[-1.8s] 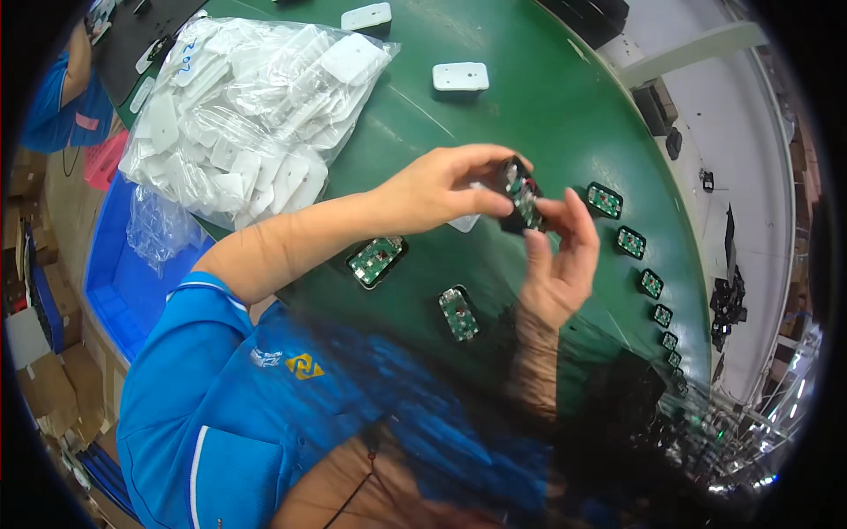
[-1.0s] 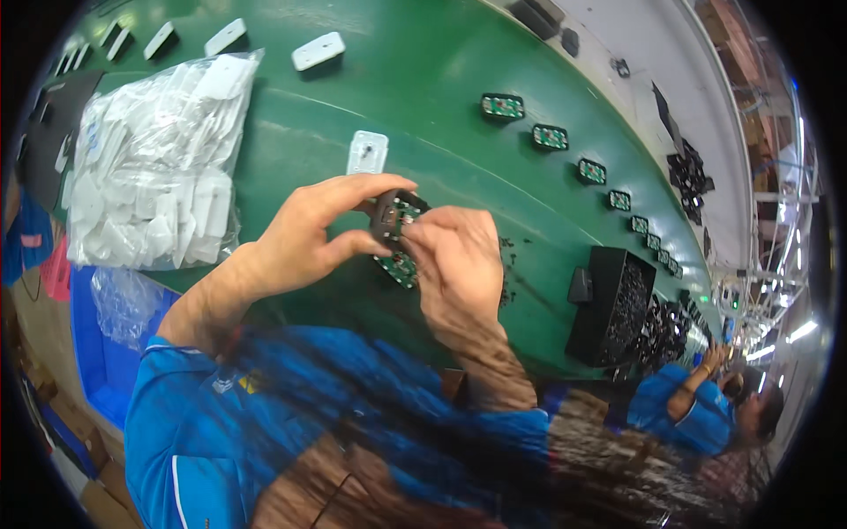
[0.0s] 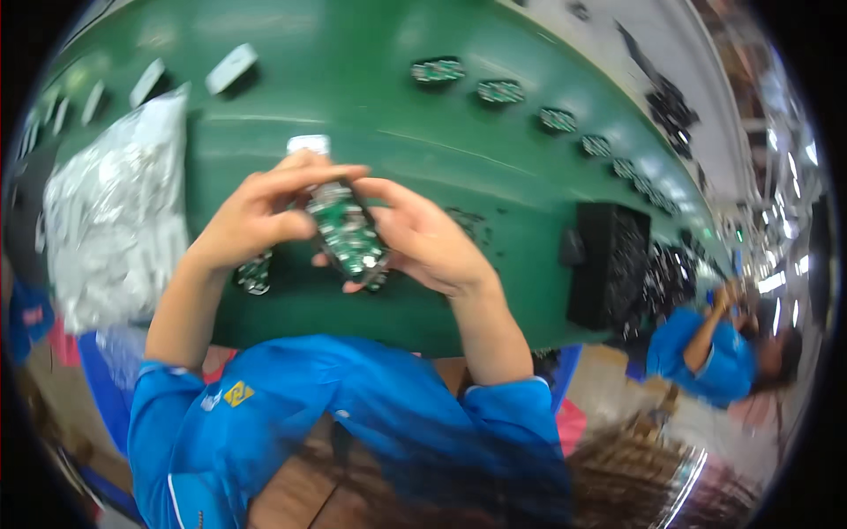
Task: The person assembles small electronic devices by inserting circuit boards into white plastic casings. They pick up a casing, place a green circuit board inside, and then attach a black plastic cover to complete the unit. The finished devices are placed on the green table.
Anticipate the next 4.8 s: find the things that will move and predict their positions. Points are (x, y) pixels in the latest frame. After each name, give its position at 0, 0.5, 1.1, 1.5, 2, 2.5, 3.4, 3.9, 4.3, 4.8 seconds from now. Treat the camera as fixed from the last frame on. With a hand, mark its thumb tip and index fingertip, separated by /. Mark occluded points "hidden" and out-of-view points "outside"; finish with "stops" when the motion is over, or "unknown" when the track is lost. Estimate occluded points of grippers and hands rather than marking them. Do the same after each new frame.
black housing with circuit board: (348, 231) (401, 161) (337, 158) (340, 166) (357, 150) (364, 104) (301, 71) stops
white plastic cover: (308, 148) (329, 151) (317, 173) (331, 143) (347, 113) (361, 88) (297, 58) stops
clear bag of white covers: (116, 218) (116, 218) (116, 218) (116, 218) (116, 218) (116, 218) (116, 218) (110, 249) (128, 241) (126, 247)
left hand: (322, 241)/(352, 176) (335, 182)/(314, 147) (294, 176)/(317, 129) (293, 196)/(330, 160) (335, 155)/(336, 129) (351, 89)/(345, 92) (186, 256)/(173, 254) (150, 237)/(140, 207) (94, 249)/(71, 232) (87, 232)/(76, 221)
right hand: (377, 214)/(339, 190) (413, 180)/(410, 144) (365, 172)/(348, 135) (366, 180)/(344, 153) (371, 135)/(364, 116) (381, 98)/(400, 69) (493, 244)/(497, 241) (499, 229)/(507, 225) (166, 258)/(131, 230) (100, 174)/(91, 182)

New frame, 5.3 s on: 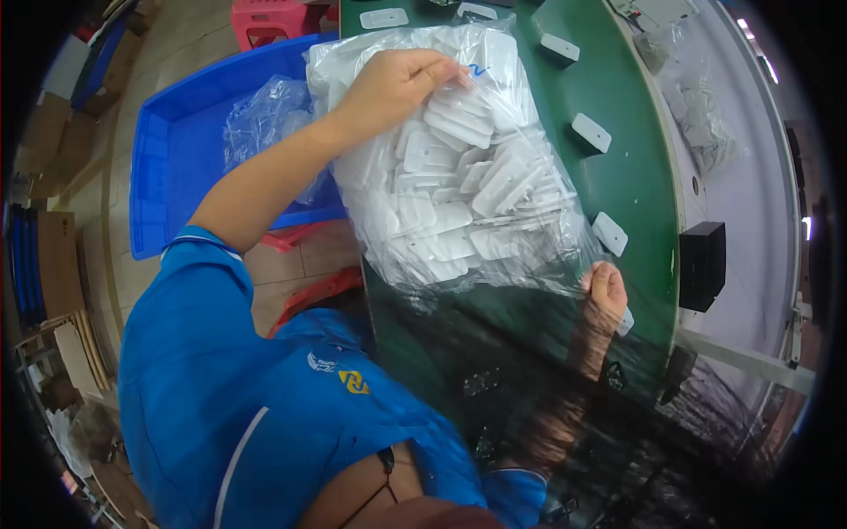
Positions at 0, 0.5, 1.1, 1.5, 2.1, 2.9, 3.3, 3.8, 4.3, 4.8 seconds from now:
clear bag of white covers: (453, 165) (458, 180) (486, 242) stops
black housing with circuit board: (488, 437) (488, 437) (488, 437) (483, 437) (484, 460) stops
white plastic cover: hidden hidden (542, 395) (530, 386) (497, 429) (497, 429) (497, 429) (497, 429) (497, 429) (514, 433)
white plastic cover: hidden hidden (542, 416) (556, 433) stops
left hand: (451, 76)/(458, 84) (487, 198)/(484, 173) (513, 378)/(549, 339) (514, 366)/(531, 339) (522, 392)/(527, 378) (465, 385)/(483, 383) (497, 402)/(514, 396) (512, 425)/(527, 432) (451, 388)/(476, 379) (511, 426)/(540, 428)
right hand: (606, 260)/(590, 267) (581, 310)/(603, 300) (509, 455)/(521, 453) (464, 435)/(488, 429) (501, 455)/(508, 454) (524, 458)/(523, 457) (538, 448)/(533, 447) (533, 439)/(530, 435) (538, 439)/(536, 437) (540, 440)/(537, 438)

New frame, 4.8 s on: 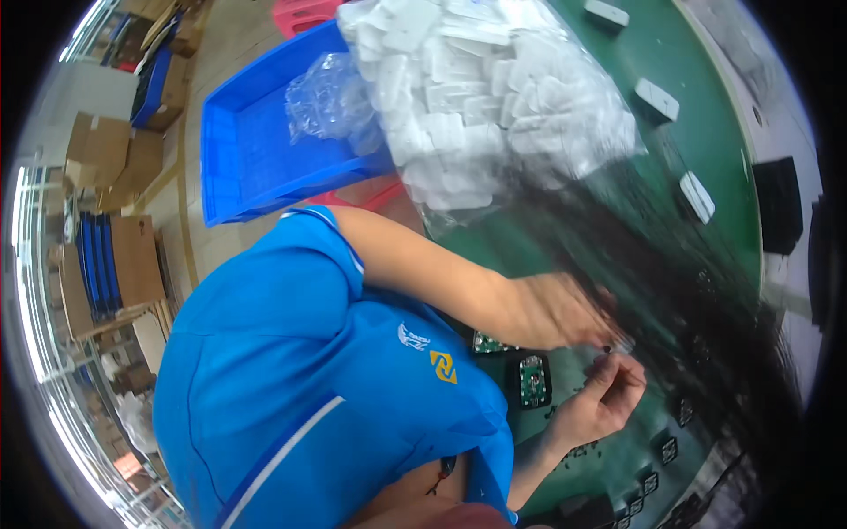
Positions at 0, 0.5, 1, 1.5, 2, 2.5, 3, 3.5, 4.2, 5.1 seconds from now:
white plastic cover: (573, 333) (596, 341) (617, 348) (609, 345) (614, 362) (616, 345) (625, 284) (640, 277) (617, 290) hidden
black housing with circuit board: (707, 287) (707, 287) (707, 287) (707, 287) (707, 287) (707, 287) (706, 261) (629, 335) (628, 303) (636, 310)
left hand: (579, 342)/(614, 348) (588, 359)/(601, 350) (596, 350)/(617, 340) (588, 348)/(593, 342) (593, 359)/(592, 356) (601, 326)/(611, 319) (635, 262)/(642, 264) (604, 283)/(646, 262) (599, 265)/(640, 270) (611, 293)/(640, 282)
right hand: (612, 358)/(610, 358) (604, 362)/(610, 357) (624, 360)/(629, 358) (595, 357)/(610, 363) (600, 366)/(634, 369) (605, 345)/(619, 346) (700, 267)/(718, 252) (626, 352)/(641, 343) (617, 323)/(647, 312) (631, 313)/(652, 300)

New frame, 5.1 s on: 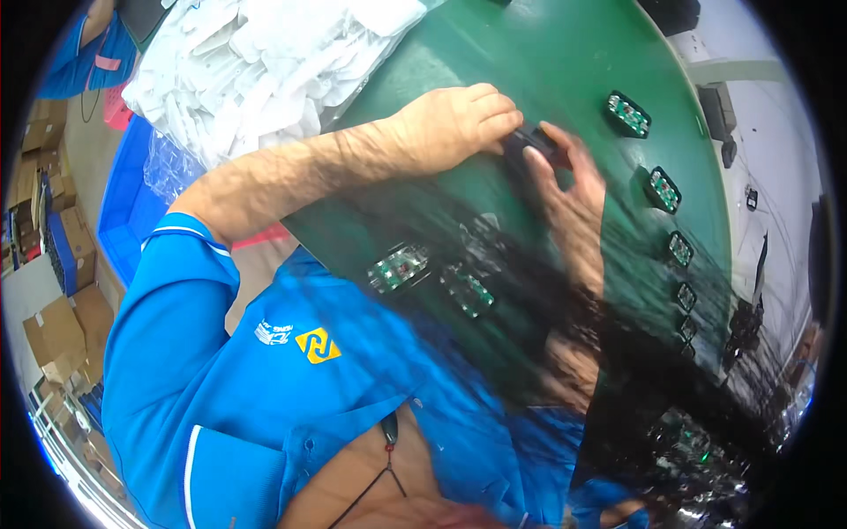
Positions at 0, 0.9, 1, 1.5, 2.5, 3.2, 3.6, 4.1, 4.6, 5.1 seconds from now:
black housing with circuit board: (532, 147) (542, 66) (543, 65) (551, 59) stops
left hand: (495, 148)/(516, 117) (528, 29)/(512, 26) (534, 42)/(523, 28) (242, 74)/(238, 67) (511, 271)/(544, 267) (532, 268)/(558, 230) (533, 272)/(534, 266) (532, 274)/(534, 270) (526, 274)/(526, 262) (522, 270)/(525, 264)
right hand: (529, 153)/(546, 128) (566, 279)/(585, 269) (561, 281)/(576, 270) (587, 286)/(587, 296) (538, 276)/(538, 278) (555, 292)/(558, 292) (542, 287)/(554, 289) (546, 284)/(551, 284) (535, 281)/(549, 283) (535, 275)/(550, 280)

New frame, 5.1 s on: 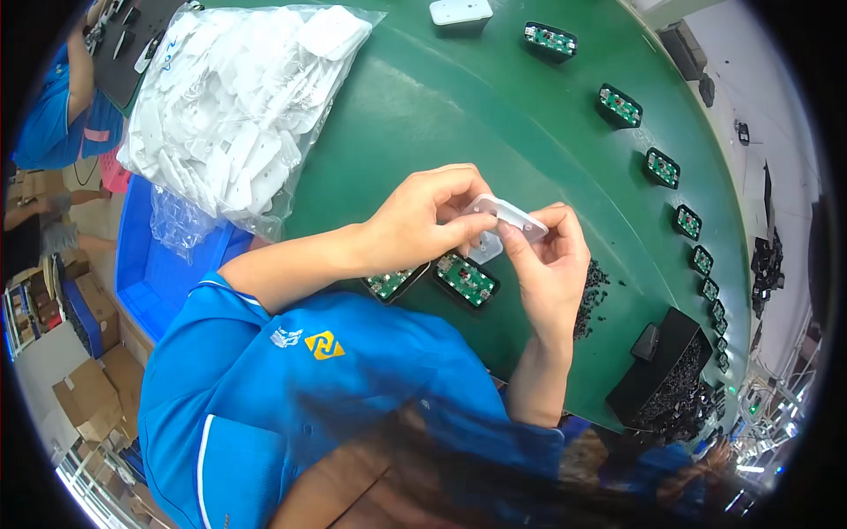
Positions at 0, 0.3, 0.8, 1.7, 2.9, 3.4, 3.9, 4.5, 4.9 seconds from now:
black housing with circuit board: (549, 40) (549, 40) (556, 41) (476, 129) hidden hidden (504, 62) stops
white plastic cover: (508, 217) (489, 173) (465, 139) (445, 131) (530, 67) (525, 53) (504, 45) stops
left hand: (488, 222)/(491, 217) (459, 149)/(475, 141) (468, 124)/(472, 102) (417, 136)/(455, 93) (516, 60)/(501, 63) (500, 48)/(491, 24) (228, 113)/(219, 103) (216, 115)/(194, 97) (229, 98)/(206, 90)
right hand: (505, 226)/(522, 228) (498, 189)/(516, 183) (547, 50)/(567, 24) (503, 156)/(499, 118) (640, 145)/(639, 131) (555, 263)/(563, 252) (566, 267)/(571, 260) (579, 247)/(583, 246) (556, 234)/(560, 229)

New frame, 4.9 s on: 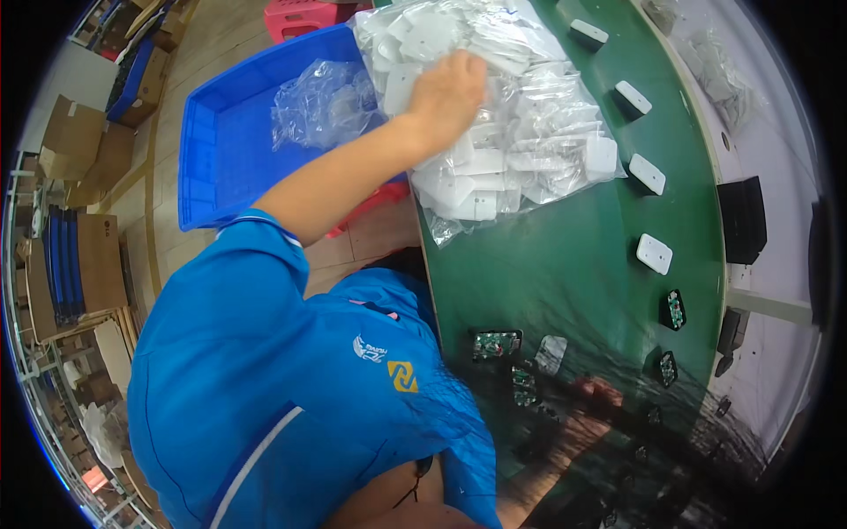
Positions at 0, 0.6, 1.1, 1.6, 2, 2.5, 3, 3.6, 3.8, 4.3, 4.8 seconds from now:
white plastic cover: hidden (556, 311) (574, 339) (574, 352) (570, 358) (571, 353) (568, 358) (598, 357) (605, 320) (607, 317) (609, 332)
black housing with circuit board: (674, 309) (674, 309) (674, 309) (674, 309) (674, 309) (674, 309) (674, 309) (674, 309) (674, 309) (635, 364) (622, 369)
left hand: (492, 95)/(487, 70) (535, 318)/(539, 319) (548, 344)/(550, 342) (549, 354)/(553, 347) (549, 357)/(560, 353) (550, 350)/(552, 344) (552, 361)/(552, 355) (589, 339)/(598, 333) (607, 298)/(612, 297) (587, 336)/(618, 303) (594, 316)/(633, 314)
right hand: (588, 384)/(592, 383) (564, 342)/(577, 340) (561, 350)/(571, 355) (558, 361)/(571, 363) (558, 361)/(567, 370) (568, 372)/(582, 375) (556, 373)/(572, 373) (594, 365)/(602, 364) (658, 323)/(671, 328) (638, 360)/(648, 352) (604, 378)/(636, 365)

